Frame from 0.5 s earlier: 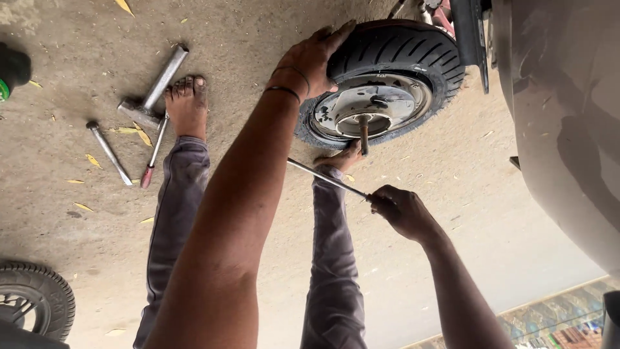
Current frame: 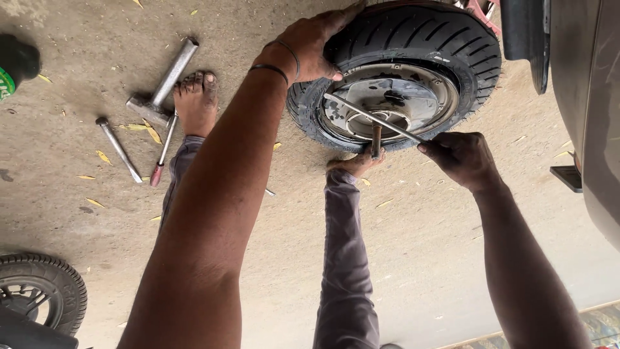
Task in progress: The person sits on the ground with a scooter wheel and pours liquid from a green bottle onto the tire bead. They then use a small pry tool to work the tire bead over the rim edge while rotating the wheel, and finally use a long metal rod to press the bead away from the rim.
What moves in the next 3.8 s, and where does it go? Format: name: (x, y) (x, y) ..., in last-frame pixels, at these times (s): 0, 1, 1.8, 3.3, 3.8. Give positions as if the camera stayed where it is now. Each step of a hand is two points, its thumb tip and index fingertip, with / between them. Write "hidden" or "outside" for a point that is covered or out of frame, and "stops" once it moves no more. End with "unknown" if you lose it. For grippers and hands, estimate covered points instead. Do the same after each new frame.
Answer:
long metal rod: (378, 120) (337, 145) (296, 137) (367, 117) (337, 147)
left hand: (338, 79)/outside (337, 94)/(342, 9) (344, 88)/(351, 22) (341, 91)/(354, 12) (342, 91)/(351, 13)
right hand: (425, 146)/(432, 149) (347, 186)/(332, 180) (261, 178)/(256, 172) (404, 136)/(400, 128) (352, 179)/(340, 169)

